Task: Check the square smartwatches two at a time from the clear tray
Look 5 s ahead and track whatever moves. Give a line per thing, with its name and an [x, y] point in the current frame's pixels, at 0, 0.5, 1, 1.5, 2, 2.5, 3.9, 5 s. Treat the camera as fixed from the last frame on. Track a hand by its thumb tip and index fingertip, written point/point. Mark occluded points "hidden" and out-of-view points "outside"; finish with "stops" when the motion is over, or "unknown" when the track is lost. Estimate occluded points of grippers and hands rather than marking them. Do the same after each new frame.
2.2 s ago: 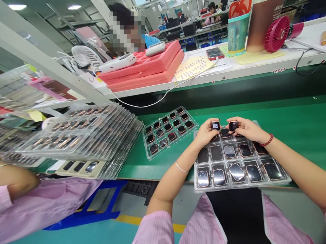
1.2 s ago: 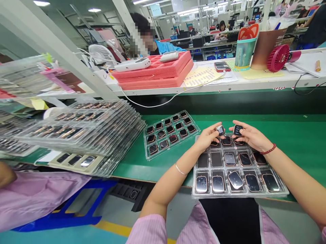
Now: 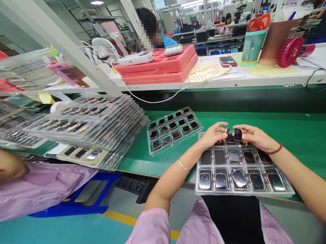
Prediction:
square smartwatch: [227, 131] [228, 132] [226, 132] [225, 134] [207, 154] hidden [206, 156] [206, 156]
square smartwatch: [238, 134] [238, 133] [235, 133] [237, 136] [222, 155] hidden [219, 154] [219, 154]
square smartwatch: [233, 157] [233, 157] [233, 157] [233, 157] [234, 156] [235, 156] [228, 130] [224, 131]
square smartwatch: [249, 157] [249, 157] [249, 157] [249, 157] [249, 157] [250, 157] [237, 133] [236, 134]
left hand: [230, 136]/[228, 125] [230, 136]/[228, 125] [229, 134]/[228, 126] [229, 139]/[229, 126] [210, 148]/[211, 149] [238, 159]/[235, 154] [232, 134]/[230, 126] [227, 131]/[226, 127]
right hand: [238, 136]/[232, 128] [238, 137]/[231, 128] [237, 136]/[231, 126] [237, 141]/[230, 131] [220, 147]/[220, 149] [252, 155]/[252, 153] [238, 134]/[234, 129] [238, 135]/[232, 131]

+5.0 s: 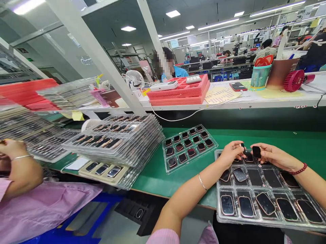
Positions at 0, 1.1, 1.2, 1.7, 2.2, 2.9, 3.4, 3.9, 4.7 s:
square smartwatch: [257, 152] [262, 149] [265, 151] [262, 152] [261, 153] [263, 154] [262, 152] [261, 153] [263, 151]

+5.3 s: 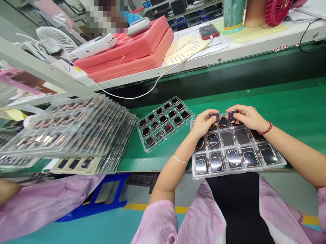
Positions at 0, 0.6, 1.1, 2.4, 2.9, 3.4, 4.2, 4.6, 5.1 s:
left hand: [217, 118]/[219, 113] [217, 118]/[219, 114] [217, 119]/[218, 114] [216, 122]/[217, 112] [217, 122]/[218, 111] [215, 124]/[218, 113] [218, 121]/[219, 112] [219, 122]/[218, 110] [221, 119]/[218, 116]

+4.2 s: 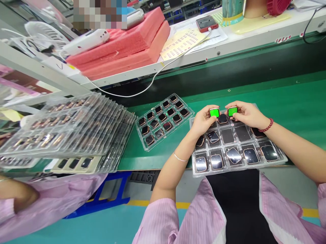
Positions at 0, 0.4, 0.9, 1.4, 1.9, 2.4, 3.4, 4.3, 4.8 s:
left hand: [218, 118]/[219, 108] [219, 118]/[218, 106] [221, 115]/[219, 113] [216, 109]/[218, 110] [220, 116]/[219, 106] [221, 118]/[220, 108] [220, 118]/[219, 109] stops

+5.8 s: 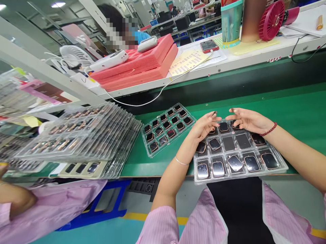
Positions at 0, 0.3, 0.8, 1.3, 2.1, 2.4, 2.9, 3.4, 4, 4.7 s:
square smartwatch: [214, 115] [217, 121] [218, 121] [218, 123] [217, 125] [218, 124] [214, 120] outside [219, 120] [216, 121]
square smartwatch: [232, 112] [235, 119] [234, 122] [234, 122] [234, 123] [234, 123] [234, 121] [234, 120] hidden [230, 120]
left hand: [213, 117]/[216, 113] [221, 126]/[221, 115] [220, 126]/[222, 116] [220, 127]/[223, 118] [222, 126]/[223, 121] [221, 127]/[223, 119] [216, 130]/[217, 115] unknown
right hand: [237, 112]/[231, 112] [230, 128]/[227, 118] [230, 129]/[227, 121] [230, 128]/[227, 123] [231, 126]/[227, 123] [230, 128]/[227, 123] [231, 128]/[228, 122] [235, 115]/[228, 113] unknown

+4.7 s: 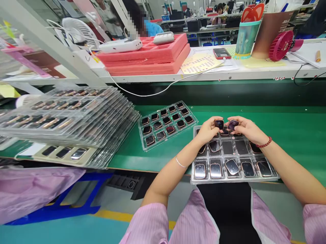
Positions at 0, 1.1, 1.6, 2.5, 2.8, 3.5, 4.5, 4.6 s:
square smartwatch: [219, 125] [204, 125] [219, 124] [220, 124] [222, 126] [224, 127] [219, 128] [219, 127]
left hand: [219, 130]/[223, 120] [204, 143]/[210, 111] [222, 127]/[223, 121] [221, 125]/[221, 116] [224, 128]/[221, 117] [226, 130]/[222, 121] [222, 131]/[221, 123] [222, 131]/[221, 122]

